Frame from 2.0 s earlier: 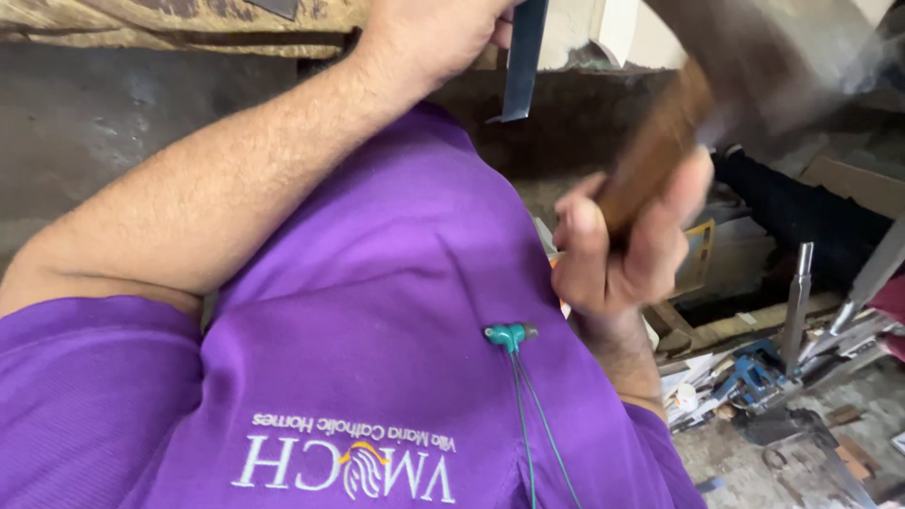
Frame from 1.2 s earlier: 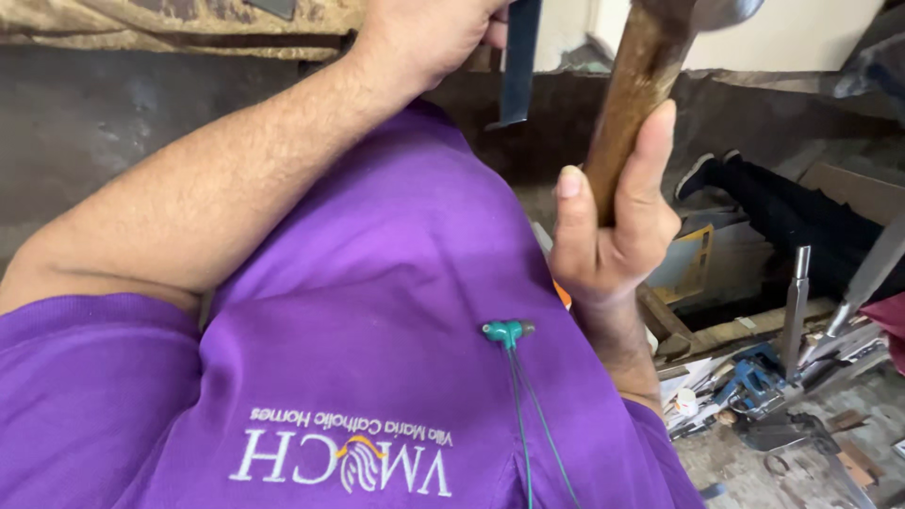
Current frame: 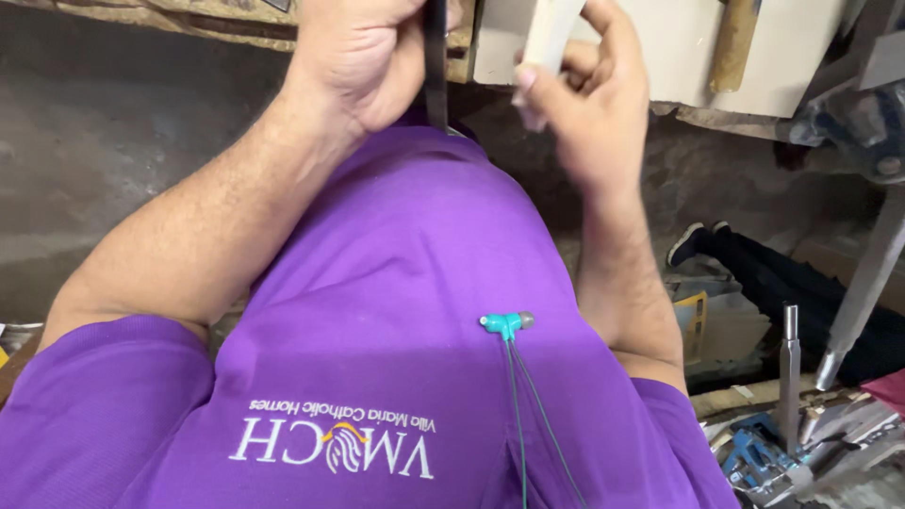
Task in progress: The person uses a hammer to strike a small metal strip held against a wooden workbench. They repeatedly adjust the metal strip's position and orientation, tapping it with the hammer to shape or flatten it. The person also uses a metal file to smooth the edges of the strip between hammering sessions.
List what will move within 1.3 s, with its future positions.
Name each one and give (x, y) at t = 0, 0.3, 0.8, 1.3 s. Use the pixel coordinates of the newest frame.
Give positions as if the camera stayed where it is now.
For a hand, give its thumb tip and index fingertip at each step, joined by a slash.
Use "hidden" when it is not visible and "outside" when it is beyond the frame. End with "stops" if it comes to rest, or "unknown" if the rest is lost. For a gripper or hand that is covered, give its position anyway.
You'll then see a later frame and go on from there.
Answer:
curved white template piece: (549, 40) (490, 38) (474, 45) (480, 48)
right hand: (531, 69)/(572, 14) (449, 104)/outside (427, 140)/outside (444, 150)/(563, 8)

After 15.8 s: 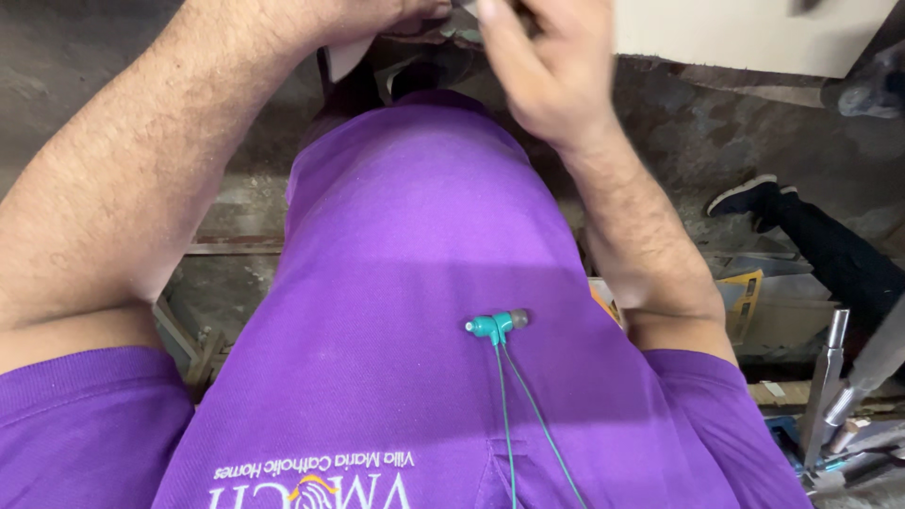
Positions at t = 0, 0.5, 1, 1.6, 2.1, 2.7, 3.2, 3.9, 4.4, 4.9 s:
hammer with wooden handle: hidden hidden hidden (654, 46) (511, 71) (521, 80) (576, 134) (613, 149) (489, 66) (508, 77)
dark metal strip with bent tip: hidden hidden (374, 45) (406, 35) (415, 45) (426, 56) (426, 56) (415, 59) (423, 57) (414, 56)

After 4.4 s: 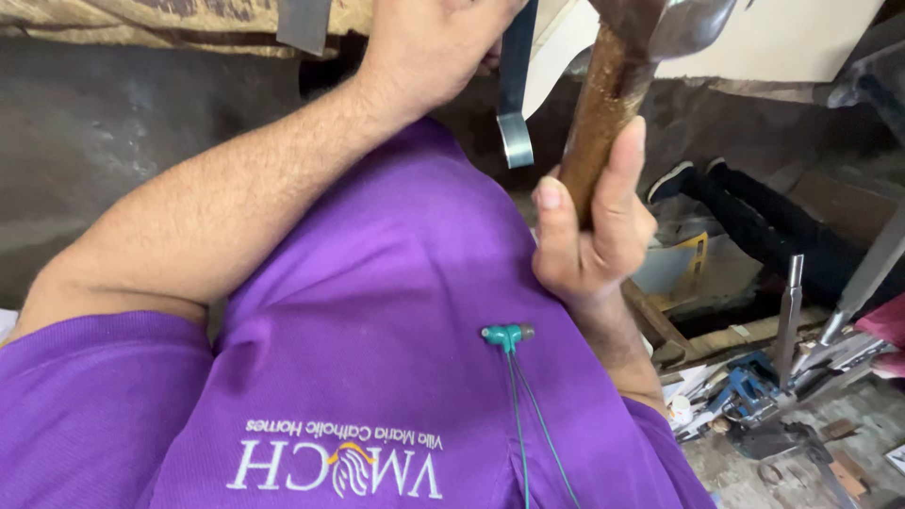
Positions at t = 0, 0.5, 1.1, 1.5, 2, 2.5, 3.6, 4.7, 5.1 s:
hammer with wooden handle: (619, 78) (637, 88) (631, 69) (621, 69) (737, 72) (766, 25) (772, 71) stops
dark metal strip with bent tip: (516, 64) (509, 62) (506, 63) (506, 64) (460, 55) (402, 44) (491, 73) (486, 87) (485, 91)
curved white template piece: (566, 34) (566, 34) (566, 34) (566, 34) (566, 34) (566, 34) (554, 43) (546, 60) (553, 47)
right hand: (557, 180)/(647, 116) (563, 192)/(657, 129) (563, 173)/(650, 111) (562, 192)/(646, 124) (657, 142)/(765, 93) (707, 49)/(805, 2) (458, 136)/outside (479, 142)/(650, 36) (492, 131)/(642, 20)

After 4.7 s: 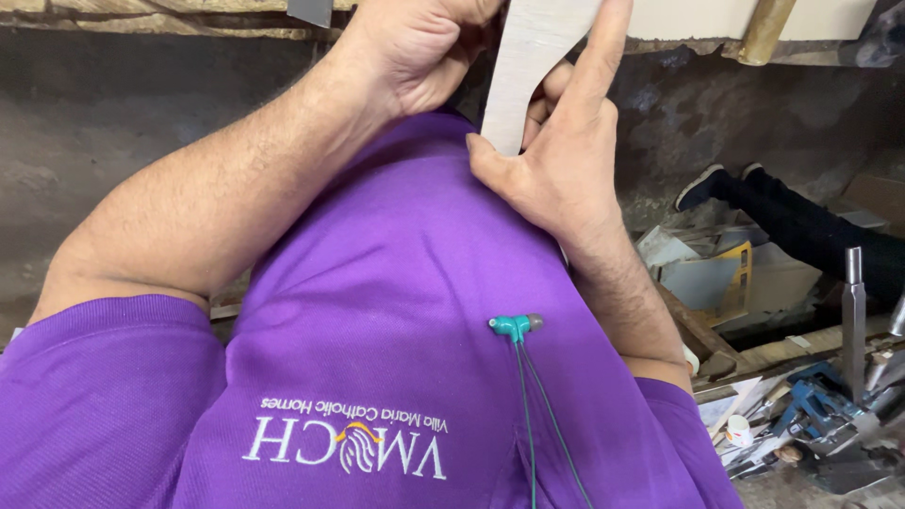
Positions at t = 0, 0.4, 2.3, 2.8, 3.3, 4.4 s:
hammer with wooden handle: (766, 25) (766, 25) (577, 54) (604, 65) (548, 46) (569, 54)
dark metal strip with bent tip: (487, 78) (487, 84) hidden (492, 67) (501, 62) (492, 65)
curved white template piece: (537, 42) (545, 34) (557, 31) stops
left hand: (500, 4)/(484, 2) (517, 4)/(506, 11) unknown
right hand: (485, 131)/(633, 7) (496, 119)/(631, 0) (547, 145)/(620, 78) (548, 156)/(620, 85) (529, 156)/(592, 79) (540, 149)/(603, 76)

